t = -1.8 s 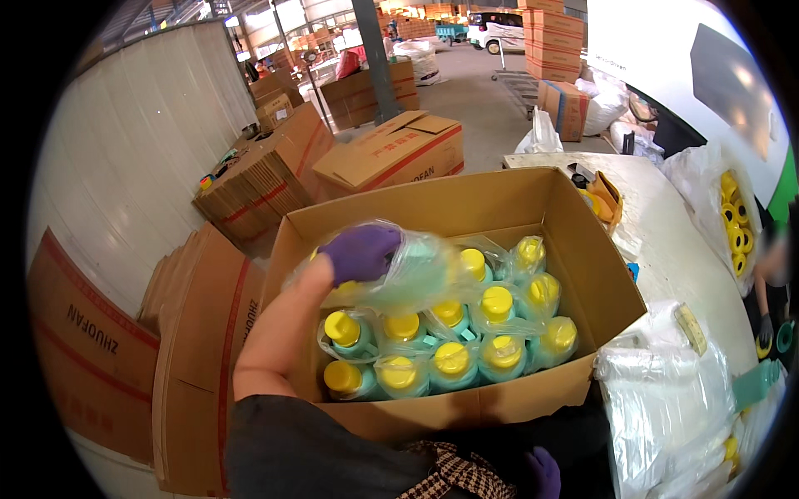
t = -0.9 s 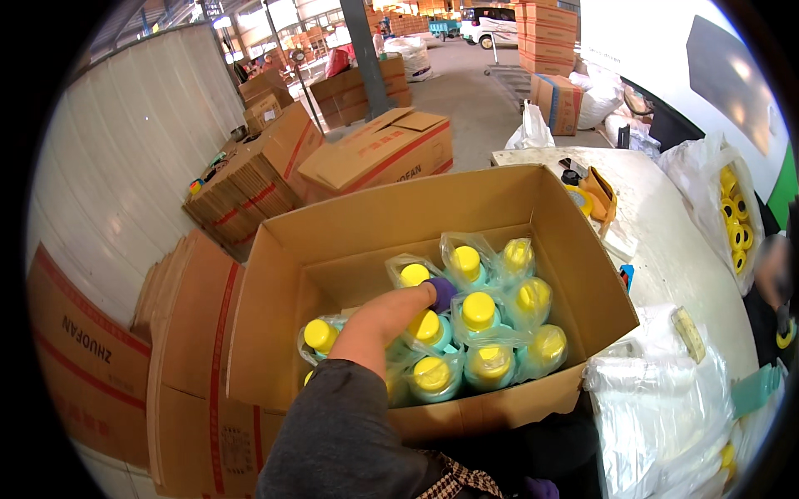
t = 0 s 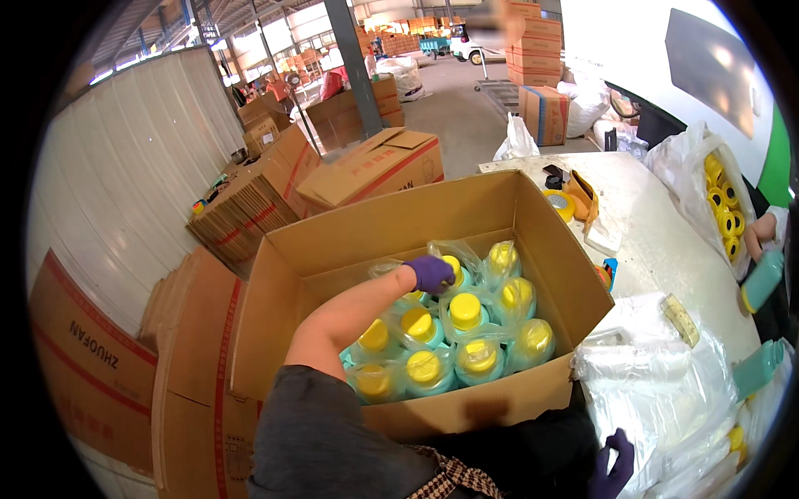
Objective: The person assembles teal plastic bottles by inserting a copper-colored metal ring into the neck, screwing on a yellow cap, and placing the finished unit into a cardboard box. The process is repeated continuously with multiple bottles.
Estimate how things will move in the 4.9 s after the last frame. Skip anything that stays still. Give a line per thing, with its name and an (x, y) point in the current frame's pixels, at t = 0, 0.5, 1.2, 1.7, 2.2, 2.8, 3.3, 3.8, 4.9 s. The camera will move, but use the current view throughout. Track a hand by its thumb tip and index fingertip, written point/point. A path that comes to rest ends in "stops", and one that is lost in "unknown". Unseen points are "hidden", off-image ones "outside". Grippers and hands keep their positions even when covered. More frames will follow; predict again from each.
teal bottle with yellow base: (757, 371) (757, 371) (751, 365) (675, 326) (549, 491) (548, 475) outside (547, 495) outside
copper-colored ring: hidden hidden hidden hidden hidden hidden hidden (601, 480) (575, 498)
left hand: (442, 289)/(445, 284) (662, 378)/(691, 369) (764, 347)/(765, 334) (641, 277)/(655, 256) (616, 460)/(608, 459) (593, 452)/(602, 446) (602, 490)/(610, 481) (611, 469)/(629, 460) (573, 488)/(585, 475)
right hand: (609, 446)/(614, 435) (621, 420)/(647, 401) (631, 421)/(642, 408) (654, 476)/(664, 470) unknown

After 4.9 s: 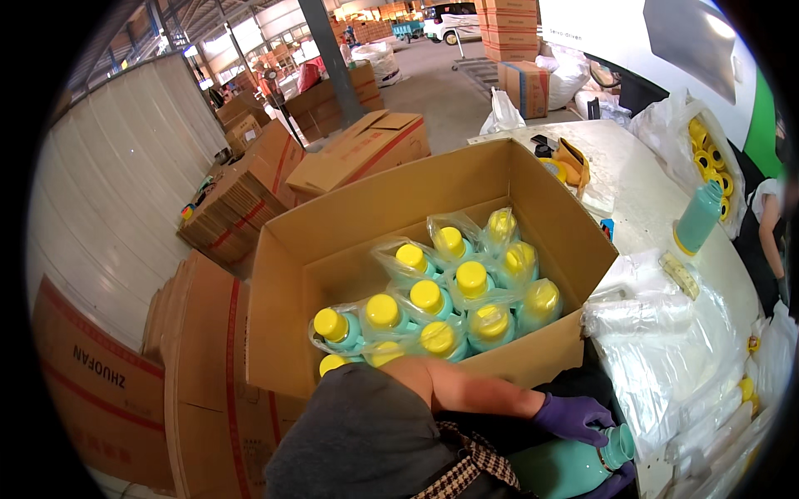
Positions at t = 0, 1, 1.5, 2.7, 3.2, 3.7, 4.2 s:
teal bottle with yellow base: (568, 465) (620, 460) (625, 460) (641, 435) (662, 376) (609, 449) (631, 443)
copper-colored ring: (603, 454) (608, 448) (605, 444) (522, 408) (648, 440) hidden hidden
left hand: (602, 443)/(610, 429) (616, 430)/(615, 437) (619, 436)/(619, 436) (575, 394)/(597, 383) (617, 406)/(639, 359) (542, 467)/(571, 451) (541, 460)/(561, 456)
right hand: (610, 474)/(618, 461) (593, 472)/(616, 460) (587, 467)/(609, 455) unknown

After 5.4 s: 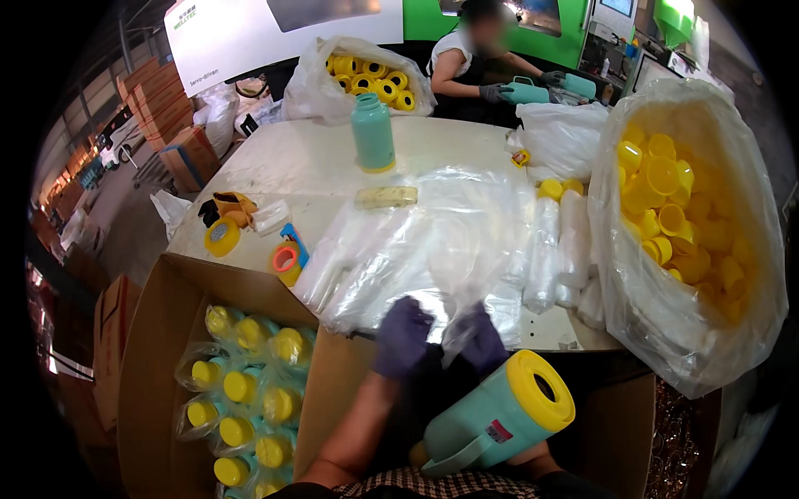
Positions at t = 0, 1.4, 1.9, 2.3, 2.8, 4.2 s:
teal bottle with yellow base: (497, 418) (497, 418) (497, 418) (488, 399) (573, 435) (199, 452)
yellow cap: (419, 454) (419, 454) (419, 454) (451, 463) (496, 473) (193, 451)
clear plastic bag: (468, 256) (527, 316) (518, 321) (489, 371) (573, 406) (196, 448)
left hand: (414, 312)/(418, 309) (429, 392)/(424, 356) (459, 328)/(464, 330) (434, 422)/(428, 396) (516, 450)/(524, 408) (168, 349)/(170, 343)
right hand: (463, 330)/(459, 318) (508, 449)/(494, 446) (516, 430)/(510, 421) (497, 475)/(480, 473) (521, 460)/(523, 463) (375, 401)/(361, 395)

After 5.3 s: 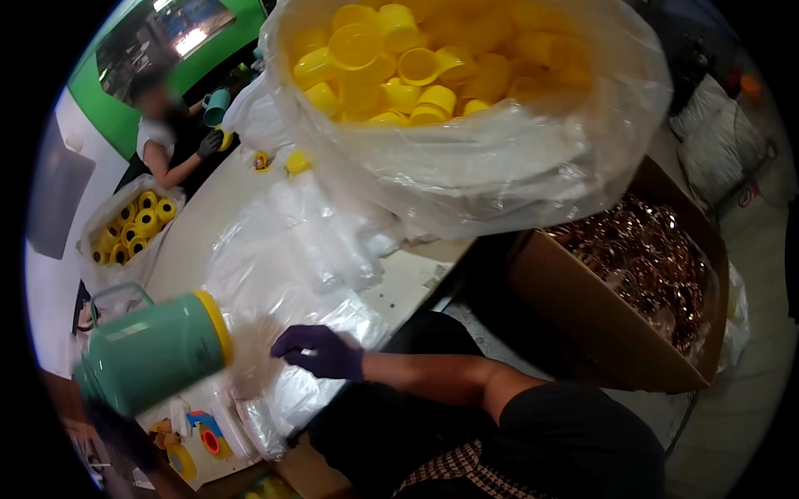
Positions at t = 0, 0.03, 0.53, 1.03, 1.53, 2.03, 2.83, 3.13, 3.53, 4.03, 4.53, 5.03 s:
teal bottle with yellow base: (156, 353) (162, 377) (395, 452) (406, 439) (405, 441) (405, 441) (411, 442) (394, 473) (403, 457) (397, 457) (405, 452) (403, 446)
copper-colored ring: hidden hidden hidden hidden hidden hidden (464, 345) (371, 435) (391, 453) (382, 450) (386, 441) (373, 423)
left hand: (109, 390)/(95, 373) (114, 413)/(98, 395) (314, 425)/(318, 417) (322, 404)/(337, 399) (325, 421)/(343, 412) (335, 420)/(344, 407) (354, 440)/(354, 421) (354, 480)/(327, 434) (377, 466)/(341, 426) (370, 459)/(351, 425) (378, 452)/(367, 423) (370, 429)/(372, 404)
right hand: (294, 367)/(283, 362) (305, 362)/(294, 355) (652, 235)/(656, 229) (658, 244)/(661, 241) (670, 262)/(670, 254) (658, 292)/(661, 286) (512, 341)/(495, 341) (408, 430)/(401, 429) (381, 415)/(358, 404) (377, 413)/(357, 416) (387, 409)/(375, 410) (385, 404)/(377, 402)

